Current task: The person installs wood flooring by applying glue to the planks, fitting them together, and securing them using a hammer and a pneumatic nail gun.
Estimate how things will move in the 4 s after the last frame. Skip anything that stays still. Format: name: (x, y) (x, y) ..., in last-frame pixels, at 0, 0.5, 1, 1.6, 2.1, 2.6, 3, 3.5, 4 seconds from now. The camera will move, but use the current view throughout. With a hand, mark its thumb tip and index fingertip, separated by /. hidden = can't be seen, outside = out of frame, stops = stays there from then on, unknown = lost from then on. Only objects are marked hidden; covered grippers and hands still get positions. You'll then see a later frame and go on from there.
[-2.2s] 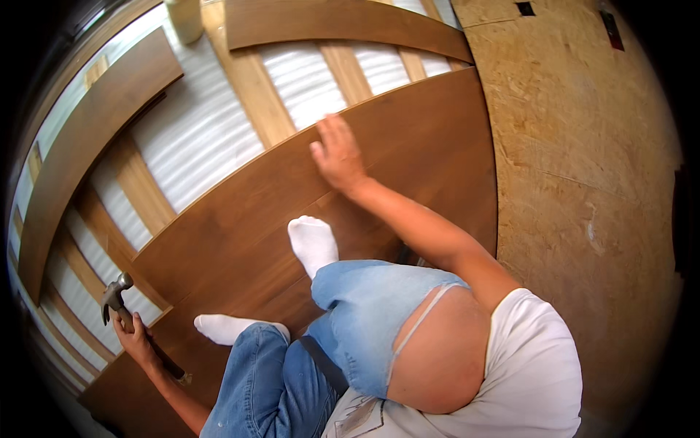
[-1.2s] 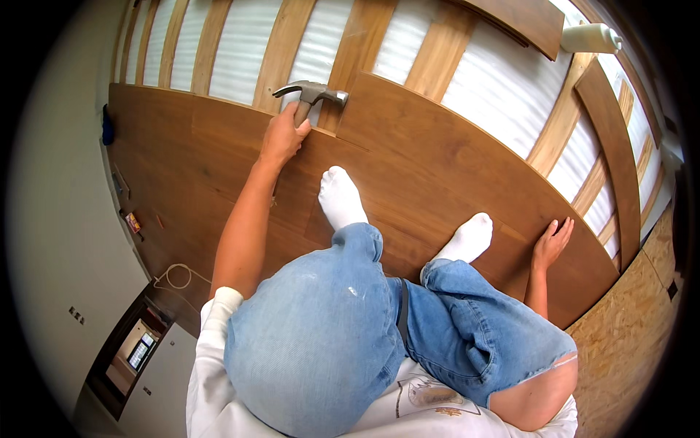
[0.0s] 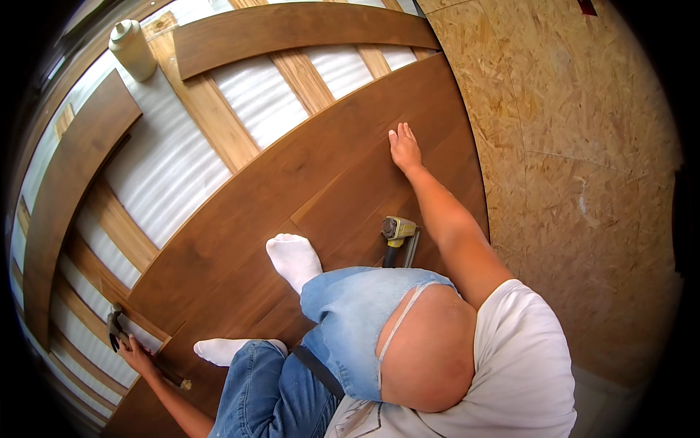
yellow pneumatic nail gun: (398, 238) (402, 234) (340, 260) (127, 333) (100, 325) (114, 310) (108, 319) (102, 315) (105, 302)
left hand: (128, 333)/(125, 331) (118, 329)/(106, 330) (134, 379)/(131, 379) (184, 410)/(187, 418) (188, 411)/(189, 418) (190, 415)/(191, 421) stops
right hand: (392, 132)/(402, 125) (407, 239)/(413, 246) (405, 196)/(406, 202) (164, 259)/(164, 234) (108, 276)/(118, 270) (134, 250)/(144, 253) (136, 263)/(144, 265) (136, 266)/(141, 269) (146, 260)/(150, 263)

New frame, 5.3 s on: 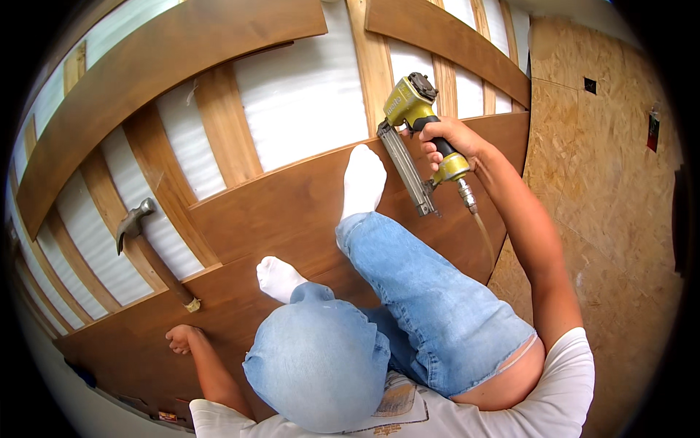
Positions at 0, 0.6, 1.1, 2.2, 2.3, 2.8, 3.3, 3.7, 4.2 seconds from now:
yellow pneumatic nail gun: (418, 129) (421, 127) (425, 127) (435, 129) (437, 128) (449, 131) (447, 128) stops
left hand: (167, 337)/(174, 344) (168, 339)/(175, 345) (168, 339)/(175, 345) (166, 337)/(173, 345) (166, 336)/(171, 344) (180, 260)/(169, 248) (223, 182)/(222, 177) (216, 188)/(214, 184) (225, 187)/(223, 182)
right hand: (425, 137)/(409, 135) (427, 138)/(419, 139) (432, 138)/(424, 140) (441, 136)/(432, 137) (442, 136)/(433, 137) (450, 131)/(449, 133) (448, 135)/(446, 137) stops

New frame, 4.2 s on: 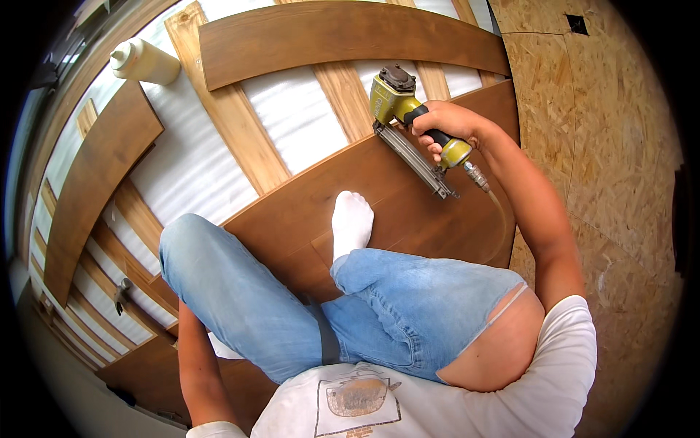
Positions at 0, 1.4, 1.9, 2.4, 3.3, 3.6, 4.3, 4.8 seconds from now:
yellow pneumatic nail gun: (411, 117) (466, 96) (469, 153) (480, 164) hidden hidden hidden hidden
left hand: (193, 243)/(191, 238) (201, 234)/(198, 227) (184, 243)/(186, 235) (238, 126)/(235, 120) (221, 343)/(217, 342) (236, 351)/(231, 355) (216, 389)/(218, 394) (210, 394)/(212, 398)
right hand: (416, 131)/(417, 134) (469, 96)/(468, 100) (458, 165)/(489, 150) (466, 170)/(488, 169) (339, 94)/(345, 79) (311, 77)/(313, 63) (98, 327)/(96, 322) (189, 391)/(189, 393)

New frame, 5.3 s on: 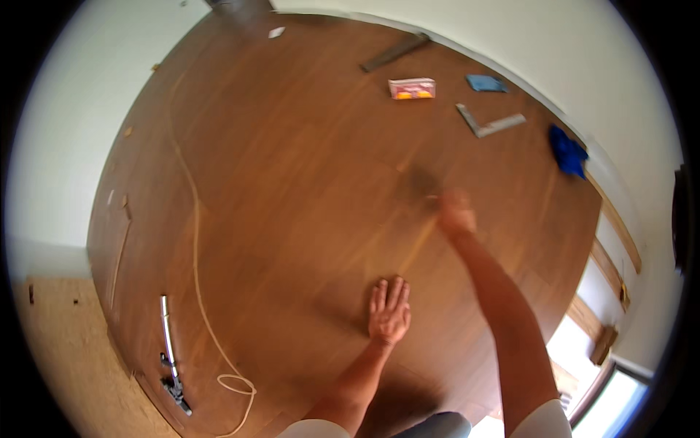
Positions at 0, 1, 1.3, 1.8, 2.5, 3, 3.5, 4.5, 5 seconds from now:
metal try square: (485, 127) (553, 319) outside hidden outside outside stops
red pencil: (434, 197) hidden hidden hidden hidden outside outside outside outside
left hand: (410, 305)/(409, 284) (408, 311)/(408, 288) (403, 307)/(404, 285) (426, 294)/(426, 279) outside outside outside outside outside
right hand: (442, 206)/(444, 195) (539, 322)/(555, 305) outside unknown

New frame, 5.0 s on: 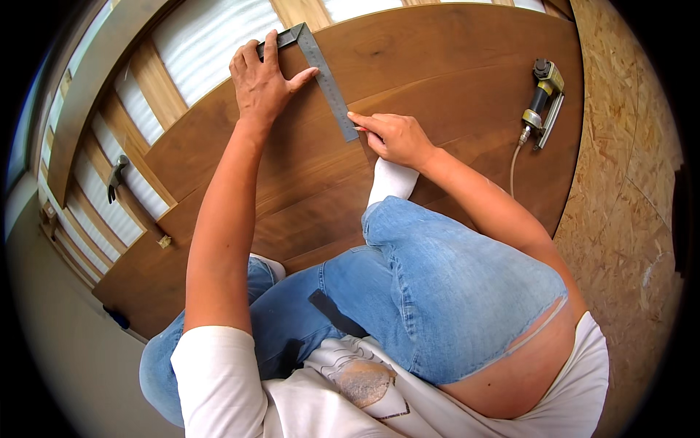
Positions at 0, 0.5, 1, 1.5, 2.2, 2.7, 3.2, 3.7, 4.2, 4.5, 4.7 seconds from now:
metal try square: (318, 67) (317, 68) (319, 65) (319, 66) (312, 67) (294, 94) stops
red pencil: (362, 129) (361, 132) (360, 125) (325, 42) (356, 55) (427, 137) stops
white glue bottle: outside outside outside outside outside outside outside outside outside (537, 39) (526, 38)
left hand: (314, 67)/(276, 32) (314, 69)/(274, 33) (318, 73)/(277, 34) (316, 72)/(277, 34) (292, 60)/(268, 40) (260, 3)/outside outside (297, 4)/outside (274, 10)/outside (266, 8)/outside (248, 3)/outside
right hand: (370, 132)/(353, 117) (368, 136)/(352, 118) (366, 128)/(357, 109) (329, 49)/(329, 40) (361, 62)/(362, 54) (454, 34)/(450, 40) outside outside outside (541, 50)/(528, 40) (539, 62)/(532, 36)

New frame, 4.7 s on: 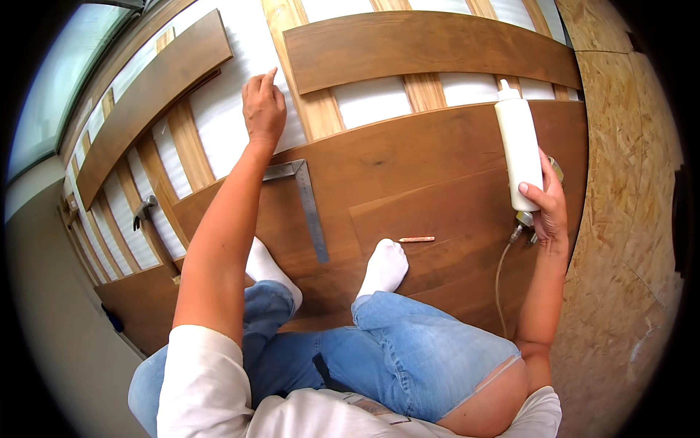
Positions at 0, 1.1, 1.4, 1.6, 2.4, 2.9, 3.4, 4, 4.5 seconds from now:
white glue bottle: (520, 148) (372, 64) (357, 73) (345, 77) (429, 58) (548, 61) (586, 74) (594, 149) (583, 153)
left hand: (275, 90)/(279, 70) (279, 95)/(278, 73) (282, 93)/(281, 71) (283, 93)/(281, 71) (273, 98)/(272, 73) (466, 151)/(483, 135) (461, 153)/(480, 136) (463, 149)/(481, 134) (430, 109)/(446, 93)
right hand: (526, 177)/(528, 142) (386, 60)/(392, 49) (371, 62)/(376, 56) (359, 70)/(363, 62) (434, 62)/(434, 52) (537, 60)/(536, 51) (575, 75)/(580, 66) (605, 160)/(596, 153) (573, 149)/(561, 138)

